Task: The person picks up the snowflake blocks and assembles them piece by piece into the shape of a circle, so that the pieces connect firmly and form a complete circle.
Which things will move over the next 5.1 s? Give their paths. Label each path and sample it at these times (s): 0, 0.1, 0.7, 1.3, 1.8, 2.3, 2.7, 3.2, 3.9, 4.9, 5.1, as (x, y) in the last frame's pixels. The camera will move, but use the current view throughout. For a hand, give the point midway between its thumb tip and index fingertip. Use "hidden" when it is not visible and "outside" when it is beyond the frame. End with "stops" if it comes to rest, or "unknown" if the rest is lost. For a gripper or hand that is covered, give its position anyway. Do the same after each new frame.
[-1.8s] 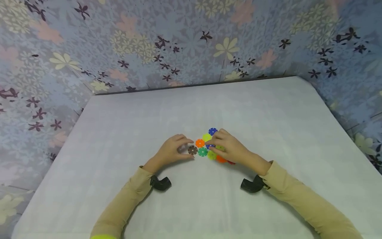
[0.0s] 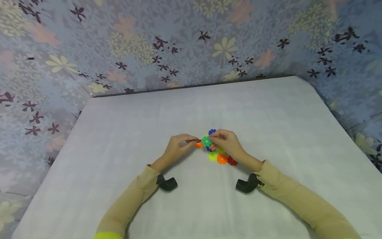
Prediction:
brown snowflake block: (192, 141) (192, 141) (200, 145) (199, 141) stops
left hand: (201, 142) (201, 142) (208, 147) (205, 142) (206, 143) (204, 143) (204, 142) (202, 138) (204, 143) stops
right hand: (214, 138) (214, 138) (212, 138) (214, 139) (213, 140) (211, 140) (212, 142) (213, 140) (212, 146) (211, 142) (212, 142)

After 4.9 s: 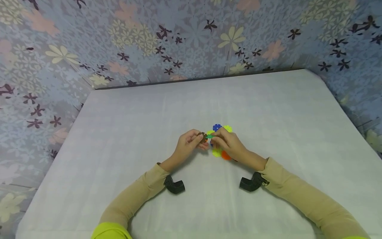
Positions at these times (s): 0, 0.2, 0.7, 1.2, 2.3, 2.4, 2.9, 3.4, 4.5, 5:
brown snowflake block: (203, 137) (202, 137) (203, 136) (203, 138) (201, 136) (199, 134) (197, 131) (197, 132) (197, 133) (200, 134)
green snowflake block: (210, 137) (210, 136) (211, 135) (211, 138) (209, 136) (207, 134) (204, 129) (203, 131) (204, 132) (207, 135)
yellow snowflake block: (217, 152) (217, 152) (217, 152) (217, 152) (217, 152) (217, 152) (217, 152) (216, 152) (218, 147) (217, 134)
right hand: (217, 138) (217, 138) (218, 136) (217, 137) (216, 131) (217, 131) (219, 152) (218, 154) (218, 147) (220, 134)

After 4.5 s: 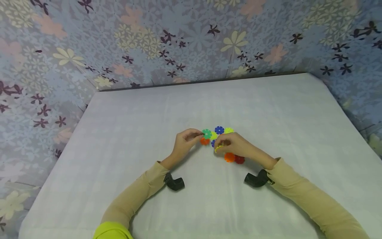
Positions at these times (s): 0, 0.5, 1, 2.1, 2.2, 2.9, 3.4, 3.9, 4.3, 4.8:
brown snowflake block: (199, 135) (202, 136) (201, 136) (201, 135) (201, 135) (201, 136) (202, 137) (200, 146) (198, 148) (195, 145)
green snowflake block: (207, 134) (209, 137) (208, 137) (208, 137) (208, 137) (208, 139) (209, 139) (207, 144) (205, 145) (198, 141)
yellow snowflake block: (220, 149) (219, 136) (219, 136) (218, 135) (218, 135) (216, 137) (215, 137) (213, 138) (212, 139) (206, 136)
right hand: (220, 149) (222, 136) (224, 136) (224, 136) (224, 136) (223, 139) (223, 138) (222, 139) (220, 141) (234, 156)

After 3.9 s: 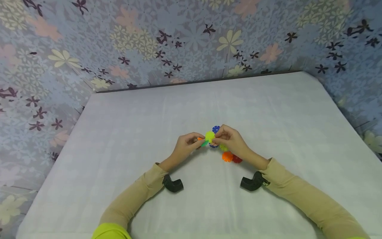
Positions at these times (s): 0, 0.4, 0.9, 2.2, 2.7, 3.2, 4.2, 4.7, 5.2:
brown snowflake block: (198, 146) (196, 148) (192, 145) (199, 155) (199, 156) stops
green snowflake block: (204, 143) (203, 144) (196, 140) (203, 148) (203, 149) stops
yellow snowflake block: (210, 137) (209, 139) (203, 135) (207, 142) (207, 142) (207, 143) stops
orange snowflake block: (227, 157) (227, 157) (227, 157) (217, 136) (216, 137) (215, 139) (211, 140) stops
yellow snowflake block: (224, 147) (224, 147) (224, 147) (224, 147) (224, 147) (224, 147) (224, 146) (219, 138) (219, 138)
right hand: (219, 139) (217, 141) (231, 155) (221, 137) (221, 138) (220, 142) (227, 146) (225, 138) (224, 137)

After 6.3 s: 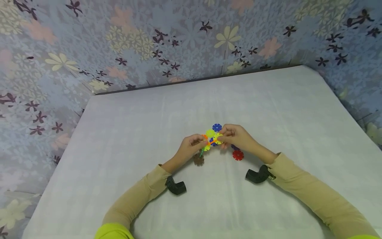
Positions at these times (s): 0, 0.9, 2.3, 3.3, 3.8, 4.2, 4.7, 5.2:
brown snowflake block: (199, 160) (199, 165) (200, 167) (198, 170) (209, 173) stops
green snowflake block: (202, 153) (200, 157) (200, 159) (199, 162) (206, 165) stops
yellow snowflake block: (206, 146) (201, 150) (199, 151) (199, 154) (203, 158) stops
orange snowflake block: (211, 143) (205, 143) (203, 144) (203, 147) (205, 150) stops
yellow snowflake block: (217, 139) (211, 138) (209, 138) (210, 142) stops
red snowflake block: (238, 155) (238, 155) (220, 138) (217, 140) stops
purple snowflake block: (236, 147) (236, 147) (236, 147) (236, 147) (236, 147) (234, 141) (223, 135) (221, 137)
right hand: (223, 137) (243, 153) (224, 141) (222, 144) (240, 131) (237, 139) (228, 134) (227, 137)

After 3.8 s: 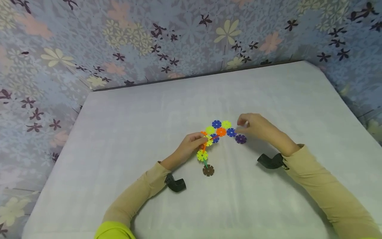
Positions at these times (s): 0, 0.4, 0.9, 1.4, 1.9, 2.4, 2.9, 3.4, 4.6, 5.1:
brown snowflake block: (208, 171) (210, 169) (209, 171) (210, 170) (206, 171) (208, 183) (204, 178) (203, 178) (215, 176) (214, 176)
green snowflake block: (205, 163) (207, 162) (207, 164) (206, 163) (203, 163) (203, 176) (199, 173) (198, 173) (208, 173) (207, 171)
yellow snowflake block: (202, 155) (203, 155) (203, 156) (203, 156) (200, 156) (199, 168) (193, 167) (192, 166) (200, 168) (201, 167)
orange snowflake block: (204, 147) (204, 147) (204, 148) (203, 148) (202, 148) (200, 160) (192, 159) (192, 158) (197, 161) (197, 159)
yellow snowflake block: (208, 141) (208, 139) (209, 141) (208, 141) (207, 142) (202, 153) (192, 151) (192, 150) (195, 153) (195, 151)
red snowflake block: (214, 137) (214, 137) (215, 137) (214, 138) (213, 139) (208, 147) (197, 143) stops
purple snowflake block: (241, 139) (234, 139) (223, 133) (221, 135) (219, 134) (214, 141) (201, 138) stops
left hand: (212, 141) (211, 140) (211, 142) (211, 142) (211, 141) (215, 145) (205, 139) stops
right hand: (239, 128) (237, 137) (227, 132) (227, 134) (224, 135) (219, 142) (210, 133) (210, 133) (215, 137) (217, 139)

